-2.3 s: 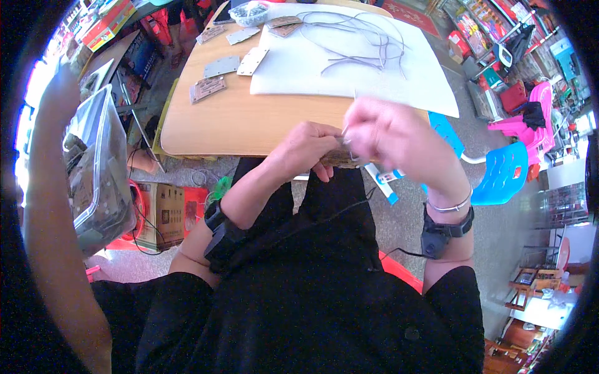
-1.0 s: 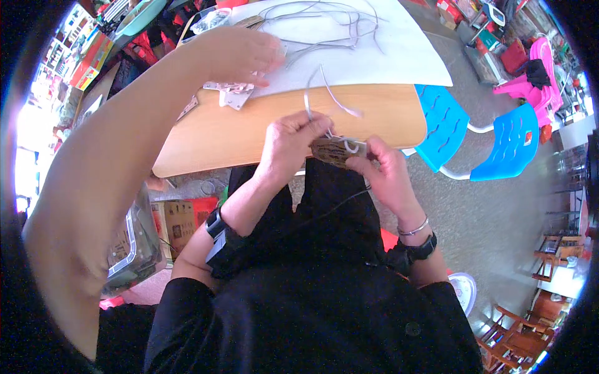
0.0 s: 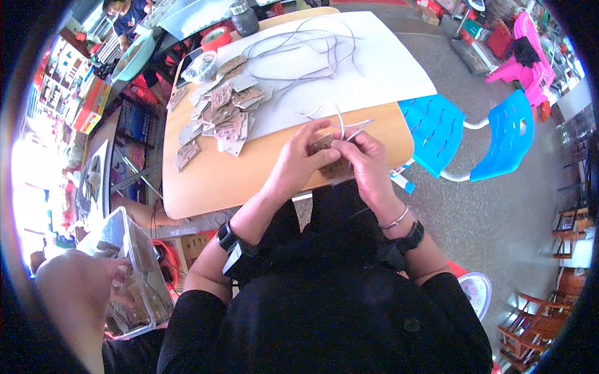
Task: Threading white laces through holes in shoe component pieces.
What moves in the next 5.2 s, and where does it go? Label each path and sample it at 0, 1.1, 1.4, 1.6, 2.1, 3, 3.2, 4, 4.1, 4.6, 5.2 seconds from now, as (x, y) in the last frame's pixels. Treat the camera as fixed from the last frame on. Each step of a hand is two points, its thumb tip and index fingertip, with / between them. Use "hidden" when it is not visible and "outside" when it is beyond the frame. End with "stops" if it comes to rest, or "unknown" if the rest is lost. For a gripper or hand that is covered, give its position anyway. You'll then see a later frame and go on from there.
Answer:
brown and grey perforated shoe piece: (329, 157) (288, 181) (292, 166) (294, 143) (330, 139) (329, 157) (330, 164) (328, 154) (329, 153) (328, 157) (335, 155)
white lace: (343, 133) (341, 146) (338, 138) (324, 116) (341, 124) (335, 139) (333, 139) stops
left hand: (336, 151)/(333, 131) (297, 173)/(296, 160) (294, 153)/(294, 143) (284, 129)/(285, 123) (306, 119)/(320, 127) (311, 145)/(333, 148) (311, 146)/(336, 153) (319, 142)/(329, 150) (317, 140)/(328, 147) (322, 148)/(331, 151) (239, 121)/(247, 117)
right hand: (339, 141)/(334, 137) (379, 121)/(371, 117) (379, 122)/(375, 116) (385, 114)/(391, 114) (347, 146)/(349, 138) (348, 150)/(350, 144) (348, 152)/(349, 145) (352, 146)/(349, 142) (350, 146)/(349, 142) (341, 142)/(342, 144) (360, 133)/(355, 139)

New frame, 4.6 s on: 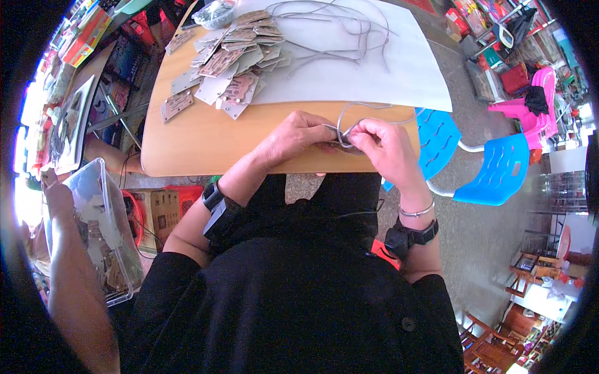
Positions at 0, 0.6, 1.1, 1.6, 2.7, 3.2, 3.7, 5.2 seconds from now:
brown and grey perforated shoe piece: (335, 144) (342, 143) (345, 145) (347, 146) (347, 148) (338, 154) (337, 157) (339, 145)
white lace: (343, 133) (344, 129) (349, 130) (350, 132) (354, 121) (375, 113) (392, 106) (341, 121)
left hand: (332, 134)/(339, 138) (248, 82)/(257, 78) (250, 56)/(256, 53) (332, 131)/(341, 136) (331, 133)/(338, 138) (328, 139)/(334, 145) (326, 141)/(333, 146) (330, 130)/(333, 137)
right hand: (355, 134)/(354, 135) (378, 131)/(370, 135) (366, 140)/(368, 138) (371, 132)/(372, 134) (375, 85)/(369, 94) (413, 74)/(405, 82) (444, 63)/(434, 60) (343, 126)/(341, 128)

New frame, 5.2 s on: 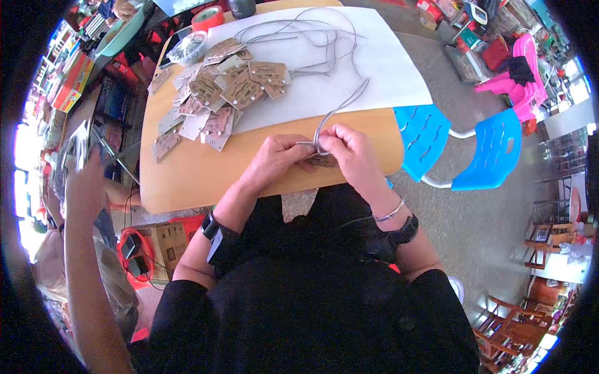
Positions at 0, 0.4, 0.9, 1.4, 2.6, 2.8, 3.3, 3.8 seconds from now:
brown and grey perforated shoe piece: (322, 159) (324, 162) (323, 151) (319, 155) (334, 159) (335, 156) (338, 154) hidden
white lace: (319, 137) (323, 138) (319, 136) (310, 132) (322, 142) (323, 141) (332, 143) (302, 129)
left hand: (310, 147)/(316, 152) (309, 151)/(313, 155) (311, 139)/(320, 140) (306, 135)/(311, 139) (312, 148)/(322, 147) (312, 149)/(320, 151) (315, 153)/(321, 154) (316, 151)/(317, 156)
right hand: (321, 141)/(321, 143) (321, 134)/(318, 139) (334, 151)/(339, 147) (328, 162)/(341, 160) (346, 163)/(348, 159) (346, 162)/(347, 154) (340, 122)/(340, 129) (303, 132)/(311, 131)

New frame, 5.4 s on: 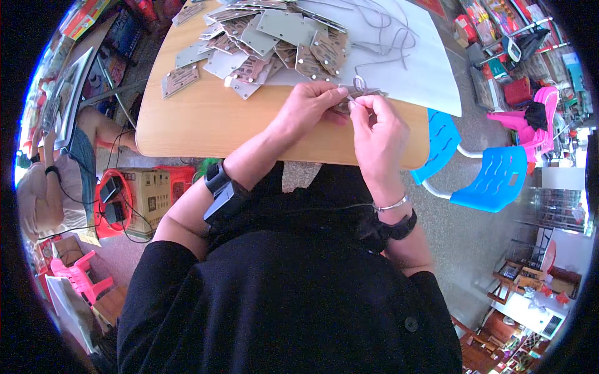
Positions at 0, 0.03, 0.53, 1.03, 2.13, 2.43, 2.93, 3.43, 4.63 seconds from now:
brown and grey perforated shoe piece: (347, 103) (347, 103) (357, 87) (355, 83) (363, 94) (364, 97) (363, 96) (361, 96) (356, 88)
white lace: (354, 95) (354, 95) (354, 111) (354, 112) (355, 122) (361, 121) (362, 117) (359, 102) (348, 113)
left hand: (343, 89)/(349, 98) (343, 89)/(349, 98) (333, 86)/(340, 88) (331, 84)/(340, 83) (334, 97)/(346, 90) (338, 96)/(346, 96) (342, 95)/(346, 98) (343, 92)/(343, 97) (339, 90)/(339, 97)
right hand: (355, 104)/(360, 108) (355, 104)/(360, 107) (351, 159)/(351, 158) (365, 168)/(365, 167) (355, 160)/(355, 158) (362, 153)/(362, 150) (367, 150)/(367, 148) (356, 116)/(360, 119) (350, 97)/(347, 103)

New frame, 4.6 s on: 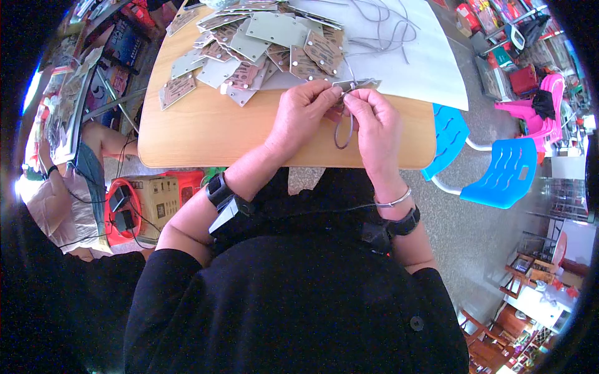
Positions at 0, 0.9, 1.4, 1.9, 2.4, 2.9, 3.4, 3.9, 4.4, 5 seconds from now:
brown and grey perforated shoe piece: (356, 87) (353, 85) (355, 85) (351, 89) (358, 111) (371, 117) (377, 142) (374, 149) (371, 151) (372, 154)
white lace: (348, 114) (345, 110) (343, 101) (371, 116) (348, 119) (387, 112) (371, 141) (369, 148) stops
left hand: (338, 90)/(339, 97) (335, 93)/(337, 94) (337, 96)/(337, 95) (333, 96)/(333, 98) (349, 110)/(355, 110) (347, 115)/(349, 120) (355, 130)/(358, 132) stops
right hand: (349, 97)/(348, 103) (347, 99)/(346, 101) (349, 99)/(349, 96) (422, 110)/(422, 105) (375, 94)/(375, 93) (506, 86)/(500, 78) (388, 121)/(382, 115) (376, 134)/(370, 133) (375, 127)/(371, 124) (371, 132)/(367, 133)

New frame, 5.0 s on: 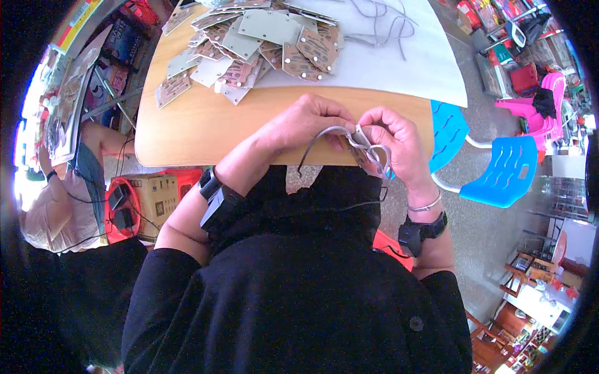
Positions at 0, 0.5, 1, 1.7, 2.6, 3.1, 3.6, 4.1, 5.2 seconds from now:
brown and grey perforated shoe piece: (367, 151) (366, 151) (364, 153) (356, 147) (385, 131) (387, 155) (382, 165) (381, 154) (392, 131)
white lace: (363, 145) (362, 144) (360, 143) (341, 128) (356, 107) (364, 136) (367, 149) (377, 149) (375, 103)
left hand: (352, 127)/(354, 131) (353, 125)/(354, 130) (352, 128)/(354, 132) (351, 124)/(354, 129) (337, 89)/(349, 104) (353, 118)/(344, 111) (351, 145)/(350, 137) (361, 148)/(362, 139) (356, 132)/(357, 124)
right hand: (366, 129)/(362, 131) (366, 125)/(361, 126) (366, 130)/(359, 131) (361, 120)/(362, 115) (390, 141)/(395, 140) (395, 166)/(403, 169) (389, 176)/(400, 177) (392, 166)/(399, 156) (402, 138)/(402, 139)

